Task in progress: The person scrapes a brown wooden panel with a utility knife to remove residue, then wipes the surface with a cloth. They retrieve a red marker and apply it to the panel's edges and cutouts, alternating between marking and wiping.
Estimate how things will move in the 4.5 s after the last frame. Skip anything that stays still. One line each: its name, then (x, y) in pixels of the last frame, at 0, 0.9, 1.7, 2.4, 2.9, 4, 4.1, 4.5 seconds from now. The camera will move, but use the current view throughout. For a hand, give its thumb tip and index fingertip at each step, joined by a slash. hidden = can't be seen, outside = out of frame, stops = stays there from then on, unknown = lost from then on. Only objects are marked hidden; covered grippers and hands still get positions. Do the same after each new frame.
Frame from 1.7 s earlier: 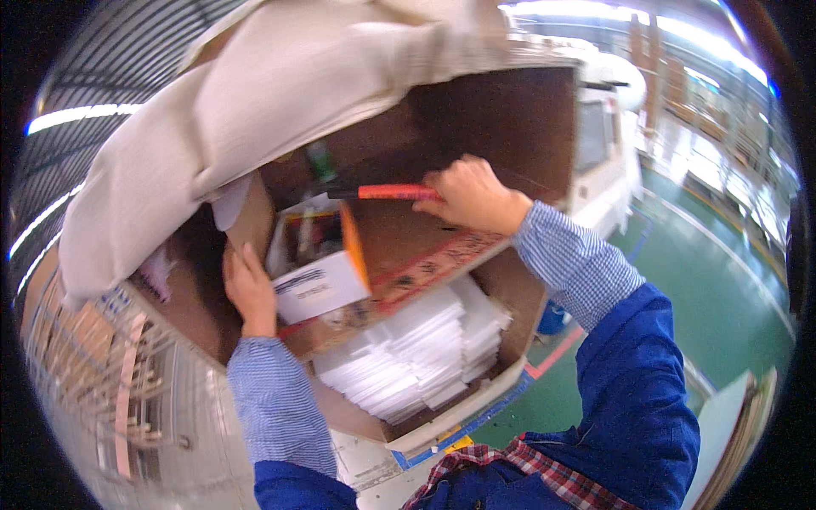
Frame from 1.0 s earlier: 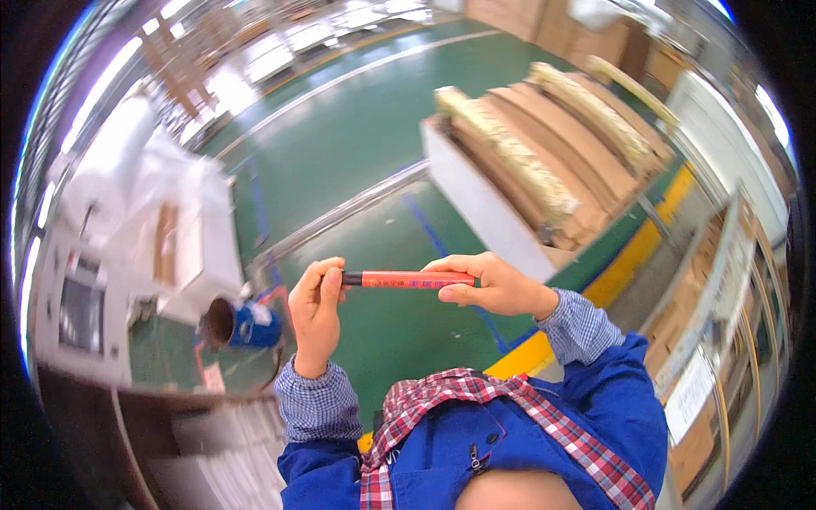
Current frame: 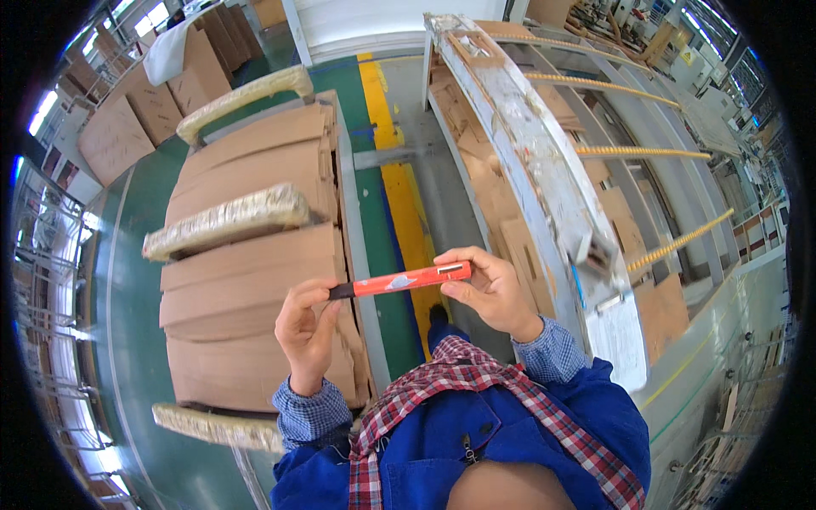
red marker with purple lettering: (405, 280) (365, 24) outside outside outside outside stops
black marker cap: (337, 292) (336, 27) outside outside (267, 1) (251, 3) (248, 5) (232, 27)
left hand: (335, 308)/(325, 296) (334, 36)/(332, 28) (303, 3)/outside outside (270, 1)/(265, 1) (252, 2)/(253, 3) (250, 3)/(252, 4) (231, 27)/(232, 28)
right hand: (444, 290)/(435, 263) (381, 23)/(379, 21) outside outside outside outside outside outside

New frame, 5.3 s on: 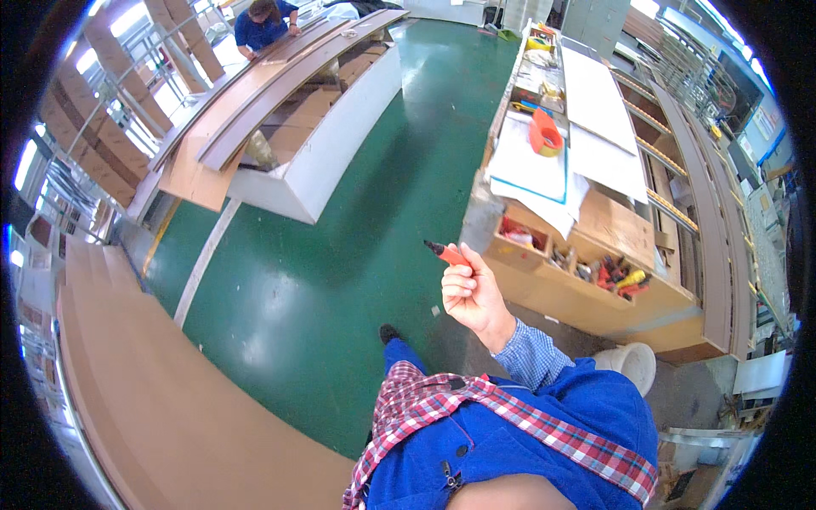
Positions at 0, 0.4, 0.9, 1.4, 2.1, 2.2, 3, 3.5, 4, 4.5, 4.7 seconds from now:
red marker with purple lettering: (454, 258) (423, 126) (442, 68) (410, 30) (434, 25) (433, 20) (422, 14) stops
black marker cap: hidden hidden (339, 143) (322, 86) (361, 47) (372, 43) (381, 26) (371, 27) stops
crumpled white cloth: hidden (349, 37) (349, 37) (349, 37) (359, 38) (371, 35) (381, 22) (371, 26) stops
left hand: (357, 426)/(359, 434) (301, 338)/(299, 348) (345, 137)/(342, 144) (327, 82)/(321, 89) (364, 48)/(364, 43) (374, 44)/(376, 39) (382, 27)/(382, 24) (373, 28)/(371, 28) stops
right hand: (467, 245)/(455, 246) (430, 119)/(420, 117) (449, 65)/(440, 63) (415, 28)/(408, 27) (437, 24)/(432, 24) (436, 19)/(431, 19) (423, 13)/(418, 14) (414, 15)/(415, 15) stops

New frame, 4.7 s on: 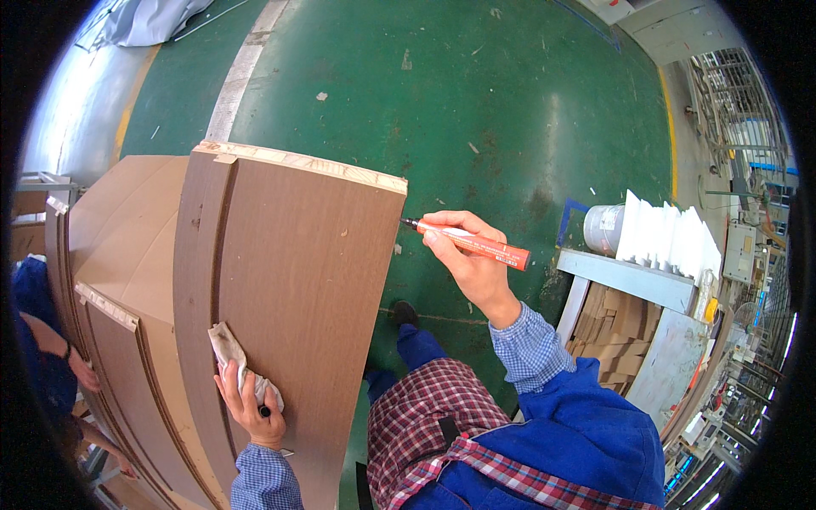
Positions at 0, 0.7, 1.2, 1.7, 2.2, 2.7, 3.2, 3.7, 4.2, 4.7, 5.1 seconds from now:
red marker with purple lettering: (471, 242) (497, 270) (534, 289) (482, 249) (471, 218) (454, 282) (412, 396) (377, 471) outside outside outside
black marker cap: (264, 411) (281, 391) (273, 401) (265, 410) (263, 410) (263, 407) (266, 389) outside outside outside outside
crumpled white cloth: (240, 365) (249, 342) (385, 194) (243, 376) (244, 376) (245, 375) (248, 385) outside outside outside outside
left hand: (262, 389)/(249, 373) (279, 368)/(267, 349) (388, 248)/(401, 215) (259, 389)/(241, 371) (258, 389)/(239, 372) (259, 384)/(241, 368) (263, 373)/(239, 364) outside outside outside outside
right hand: (429, 238)/(428, 221) (461, 261)/(459, 247) (506, 280)/(505, 265) (446, 240)/(443, 222) (435, 208)/(432, 195) (414, 278)/(414, 263) (380, 394)/(379, 380) (354, 472)/(353, 461) outside/(341, 506) outside outside

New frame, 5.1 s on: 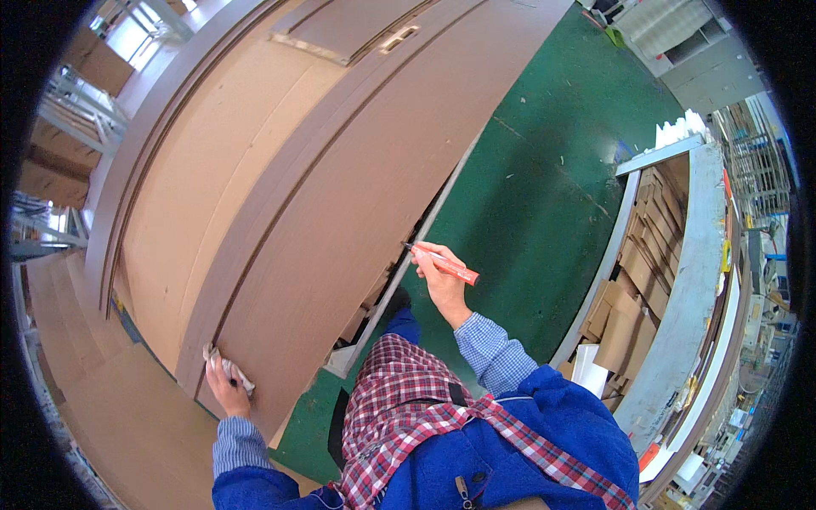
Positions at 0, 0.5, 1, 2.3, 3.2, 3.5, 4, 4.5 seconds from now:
red marker with purple lettering: (444, 263) (367, 365) (325, 427) (450, 331) (183, 271) (178, 312) (174, 333) (176, 333)
black marker cap: (233, 382) (237, 368) (240, 368) (385, 289) (259, 387) (230, 409) (249, 389) (247, 389)
crumpled white cloth: (227, 368) (227, 355) (232, 356) (368, 250) (205, 329) (212, 395) (233, 381) (233, 381)
left hand: (231, 370)/(216, 357) (235, 356)/(220, 346) (242, 360)/(229, 349) (379, 291)/(373, 268) (202, 332)/(197, 328) (226, 397)/(211, 394) (249, 378)/(229, 371) (248, 379)/(228, 371)
right hand: (418, 255)/(418, 247) (344, 360)/(345, 347) (305, 421)/(306, 410) (418, 320)/(421, 314) (176, 281)/(179, 273) (176, 330)/(179, 324) (180, 355)/(180, 349) (183, 356)/(184, 348)

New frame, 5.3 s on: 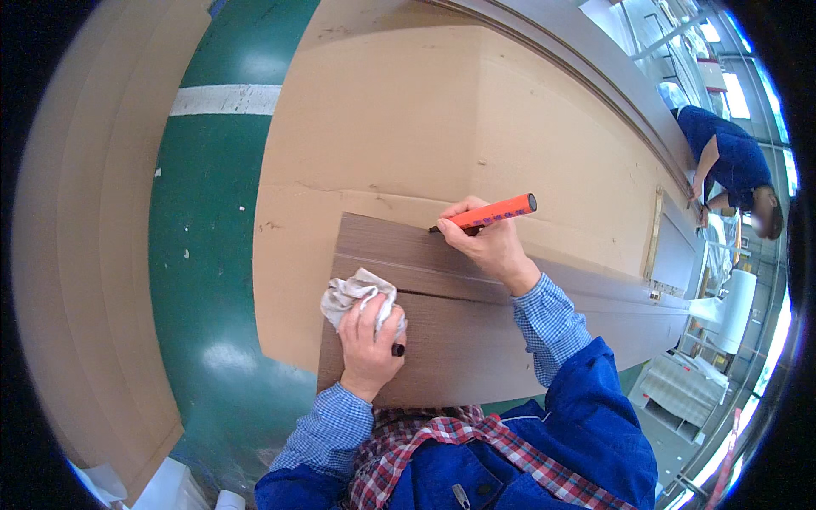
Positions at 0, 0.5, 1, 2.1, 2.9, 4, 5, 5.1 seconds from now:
red marker with purple lettering: (486, 214) (572, 244) (517, 210) (617, 438) outside outside (574, 497) (574, 497)
black marker cap: (398, 349) (490, 340) (492, 331) (574, 404) hidden (561, 508) hidden hidden
crumpled white cloth: (360, 298) (464, 305) (465, 302) (572, 414) hidden (579, 475) (599, 457) (600, 456)
left hand: (397, 329)/(398, 309) (487, 322)/(495, 307) (487, 314)/(496, 298) (580, 407)/(580, 399) (527, 500)/(532, 492) (579, 476)/(579, 472) (605, 453)/(603, 453) (606, 452)/(604, 452)
right hand: (442, 225)/(447, 222) (547, 251)/(549, 249) (489, 232)/(490, 226) (617, 429)/(613, 424) outside (571, 507)/(563, 508) (555, 501)/(553, 504) (555, 502)/(553, 504)

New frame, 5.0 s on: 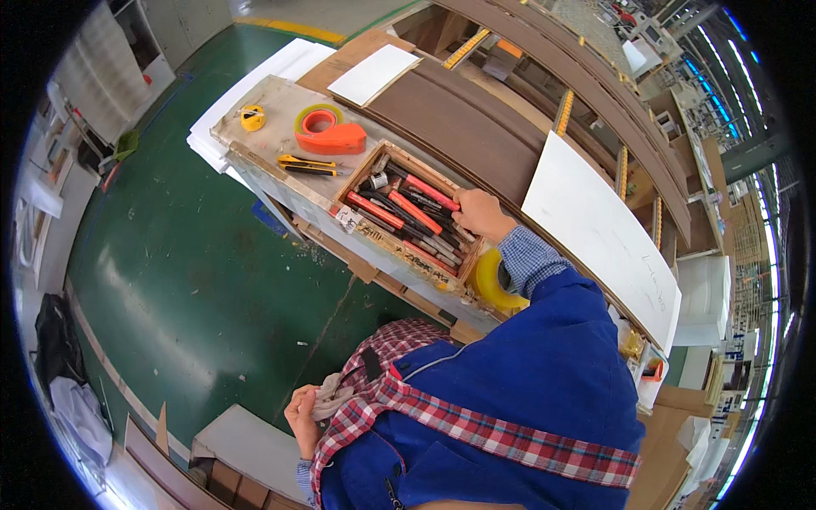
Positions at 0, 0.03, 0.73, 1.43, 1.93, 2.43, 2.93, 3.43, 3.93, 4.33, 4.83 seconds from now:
crumpled white cloth: (331, 397) (328, 396) (246, 430) outside outside outside outside stops
red marker with thin stripes: (431, 193) (431, 192) (270, 314) outside outside outside outside outside stops
black marker cap: (396, 171) (397, 170) (229, 292) outside outside outside outside stops
left hand: (310, 392)/(319, 398) (306, 392)/(315, 399) (254, 418)/(222, 402) outside outside outside outside stops
right hand: (454, 217)/(460, 204) (455, 215)/(460, 202) (337, 301)/(356, 320) outside outside outside outside outside stops

